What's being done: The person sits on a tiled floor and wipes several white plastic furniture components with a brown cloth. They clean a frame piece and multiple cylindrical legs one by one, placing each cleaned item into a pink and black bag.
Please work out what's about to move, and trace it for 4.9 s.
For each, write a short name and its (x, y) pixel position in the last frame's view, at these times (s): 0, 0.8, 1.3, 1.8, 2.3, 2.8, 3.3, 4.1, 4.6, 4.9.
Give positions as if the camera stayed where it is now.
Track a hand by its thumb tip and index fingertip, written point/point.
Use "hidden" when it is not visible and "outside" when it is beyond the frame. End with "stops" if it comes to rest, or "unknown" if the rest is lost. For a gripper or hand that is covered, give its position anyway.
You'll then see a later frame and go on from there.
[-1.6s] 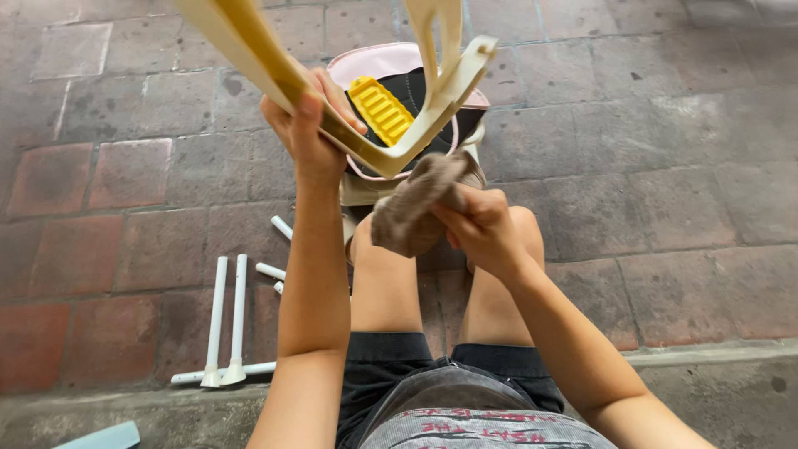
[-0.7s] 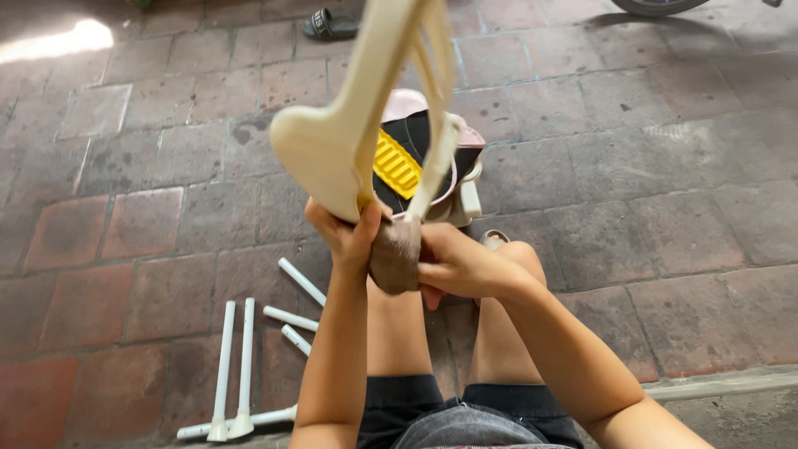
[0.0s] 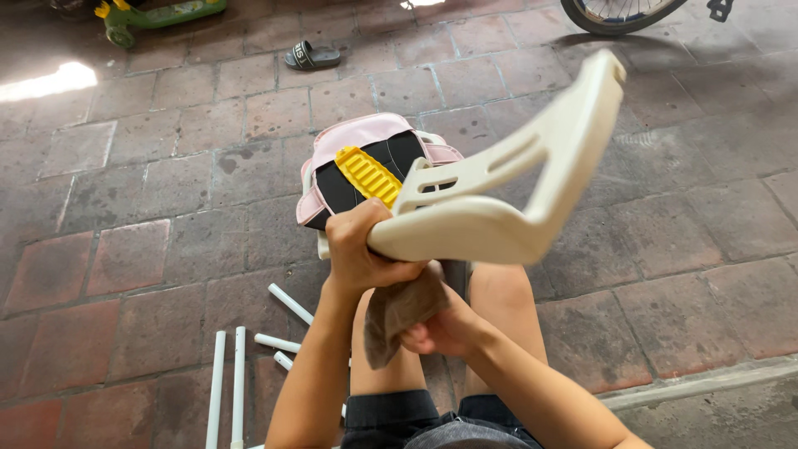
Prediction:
cream plastic frame piece: (511, 187) (437, 200) (517, 220) (509, 215) (499, 180) (420, 175) (442, 184) (454, 184) (479, 175) (451, 165)
brown cloth: (401, 309) (433, 305) (425, 350) (421, 345) (438, 318) (444, 281) (463, 257) (480, 241) (479, 257) (485, 231)
left hand: (419, 247)/(389, 231) (431, 247)/(414, 234) (470, 284)/(432, 267) (461, 280)/(419, 272) (467, 260)/(436, 239) (431, 246)/(407, 242) (415, 234)/(416, 235) (432, 257)/(417, 260) (446, 251)/(429, 245) (448, 252)/(445, 230)
right hand: (424, 268)/(407, 308) (437, 320)/(444, 312) (437, 355)/(447, 372) (427, 360)/(430, 377) (460, 285)/(483, 324) (438, 286)/(433, 302) (453, 257)/(441, 259) (463, 260)/(458, 255) (495, 251)/(485, 278) (462, 241)/(456, 248)

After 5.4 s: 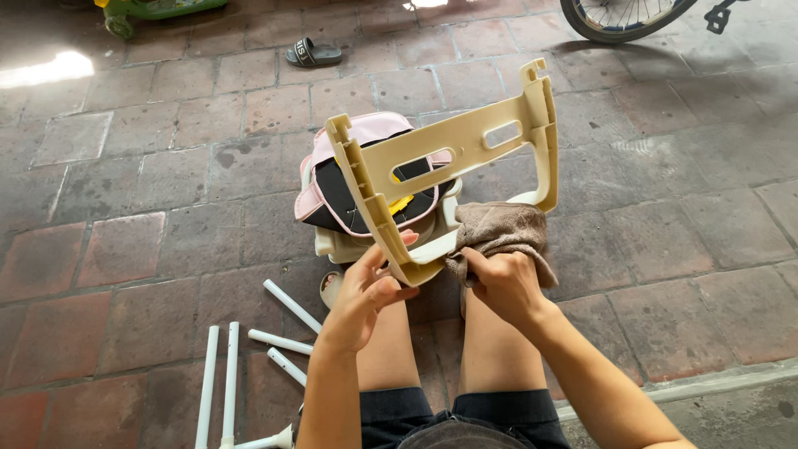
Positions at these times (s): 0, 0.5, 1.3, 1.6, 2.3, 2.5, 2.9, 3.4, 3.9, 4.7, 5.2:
cream plastic frame piece: (449, 156) (429, 158) (444, 155) (404, 150) (401, 155) (399, 154) (401, 178) (420, 176) (407, 193) (438, 212) (440, 208)
brown cloth: (505, 234) (479, 215) (464, 283) (437, 266) (439, 283) (426, 286) (429, 294) (452, 285) (423, 284) (438, 314) (449, 290)
left hand: (375, 274)/(404, 232) (403, 240)/(403, 260) (348, 227)/(376, 250) (385, 232)/(402, 241) (373, 248)/(398, 260) (384, 244)/(404, 261) (420, 256)/(423, 278) (356, 257)/(394, 264) (373, 265)/(409, 256) (399, 272)/(422, 254) (422, 268)/(432, 244)
right hand: (474, 271)/(463, 253) (447, 263)/(456, 252) (447, 287)/(442, 275) (429, 283)/(432, 280) (420, 304)/(413, 295) (424, 301)/(429, 294) (414, 310)/(415, 290) (418, 318)/(434, 303) (408, 306)/(402, 287) (430, 296)/(422, 288) (446, 265)/(437, 267)

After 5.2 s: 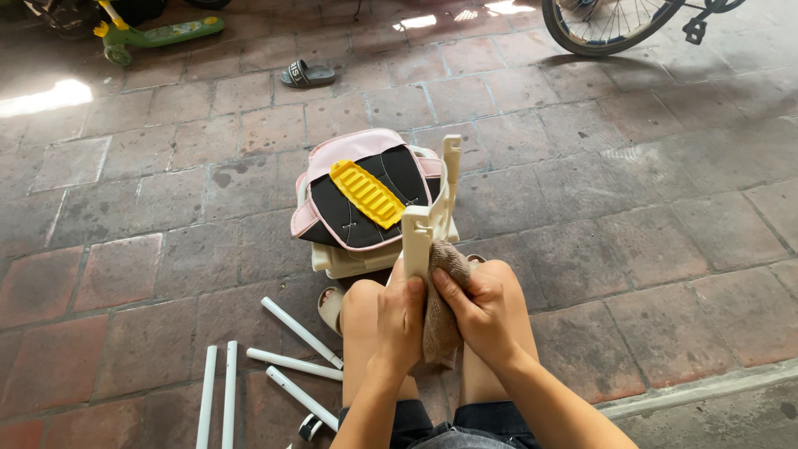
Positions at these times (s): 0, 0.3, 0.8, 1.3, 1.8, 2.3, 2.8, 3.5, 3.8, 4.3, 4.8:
cream plastic frame piece: (430, 218) (446, 219) (432, 221) (428, 223) (447, 230) (445, 150) (431, 56) outside outside (324, 51) (290, 94)
brown cloth: (443, 299) (441, 294) (431, 306) (447, 296) (464, 330) (442, 274) (412, 149) (467, 81) (493, 177) (449, 189) (419, 184)
left hand: (414, 278)/(424, 254) (405, 272)/(429, 264) (403, 281)/(420, 269) (414, 285)/(417, 281) (449, 303)/(413, 274) (365, 207)/(343, 186) (376, 144)/(348, 124) (341, 98)/(313, 77) (293, 125)/(274, 122) (335, 189)/(318, 203) (343, 181)/(333, 199)
right hand: (439, 274)/(430, 277) (431, 292)/(427, 283) (412, 282)/(414, 273) (484, 232)/(448, 230) (464, 243)/(452, 244) (442, 221)/(438, 237) (419, 136)/(421, 133) (442, 103)/(434, 89) (565, 129)/(554, 114) (488, 149)/(469, 139) (448, 136)/(429, 136)

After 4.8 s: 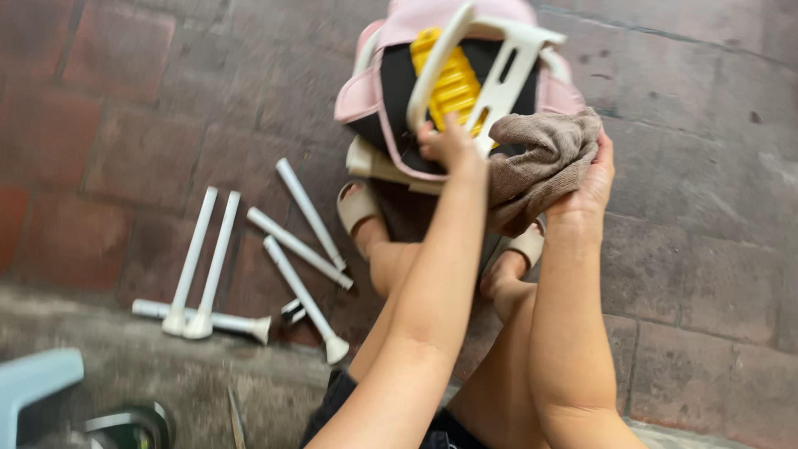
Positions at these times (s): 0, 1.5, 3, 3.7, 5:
cream plastic frame piece: (480, 81) (631, 144) stops
brown cloth: (539, 162) (406, 195) (571, 433) (729, 400) outside
white cylindrical leg tube: (312, 215) (331, 190) outside (729, 438) (719, 381)
left hand: (453, 110)/(431, 119) (362, 236)/(353, 241) outside/(559, 447) outside/(490, 422) (446, 325)/(459, 352)
right hand: (607, 124)/(583, 110) (430, 157)/(412, 158) (679, 429)/(645, 374) outside outside

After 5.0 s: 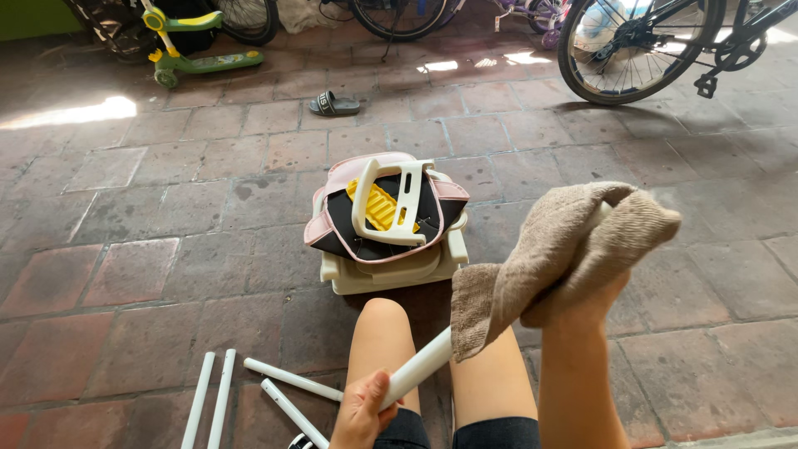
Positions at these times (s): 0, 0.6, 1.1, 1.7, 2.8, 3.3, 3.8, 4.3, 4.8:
brown cloth: (561, 256) (439, 339) (494, 357) (584, 298) (535, 276) (406, 333) (410, 400) (448, 404) (521, 273)
white cylindrical leg tube: (493, 306) (498, 243) (414, 335) (482, 321) (497, 317) (441, 232) (374, 279) (358, 254) (474, 282)
left hand: (373, 376)/(395, 403) (431, 360)/(440, 346) (407, 354)/(381, 307) (404, 396)/(402, 389) (422, 419)/(428, 433) (430, 380)/(440, 395) (371, 287)/(378, 277) (417, 330)/(440, 342) (469, 367)/(470, 371)
right hand: (615, 211)/(578, 210) (465, 331)/(459, 314) (487, 344)/(482, 330) (628, 278)/(618, 293) (607, 277)/(594, 242) (446, 285)/(427, 289) (419, 364)/(409, 347) (451, 353)/(430, 356) (552, 230)/(526, 234)

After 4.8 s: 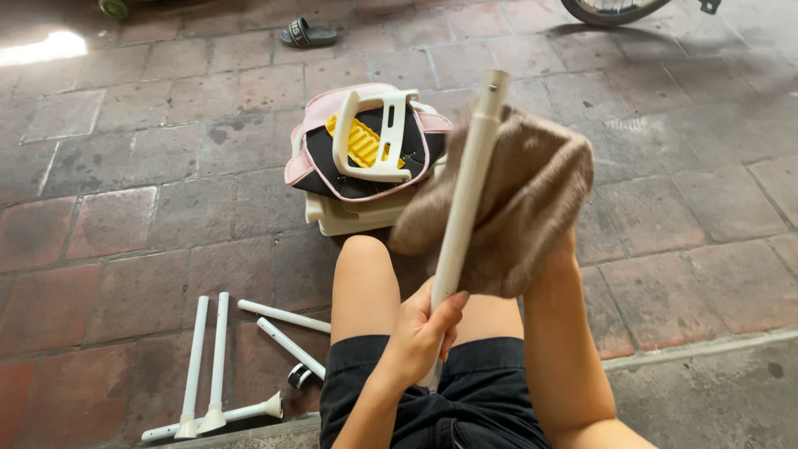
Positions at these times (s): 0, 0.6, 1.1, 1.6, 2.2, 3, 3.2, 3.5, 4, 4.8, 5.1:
brown cloth: (514, 200) (556, 203) (543, 221) (583, 217) (589, 256) (434, 268) (429, 284) (473, 274) (469, 272) (429, 289) (438, 338)
white cylindrical leg tube: (465, 212) (485, 236) (477, 254) (490, 265) (519, 292) (409, 112) (370, 122) (476, 112) (551, 184) (344, 197) (331, 207)
left hand: (461, 295)/(462, 300) (504, 352)/(505, 332) (581, 351)/(569, 324) (571, 354)/(568, 323) (454, 369)/(446, 372) (406, 246)/(432, 252) (392, 238)/(416, 239) (431, 259)/(440, 260) (429, 272)/(441, 287) (345, 196)/(355, 194) (314, 212)/(366, 215)
right hand: (547, 151)/(519, 158) (599, 162)/(581, 144) (582, 180)/(564, 162) (622, 196)/(591, 190) (650, 195)/(613, 203) (439, 275)/(431, 241) (432, 287)/(407, 271) (456, 268)/(439, 262) (535, 218)/(511, 215) (417, 301)/(423, 292) (450, 286)/(424, 307)

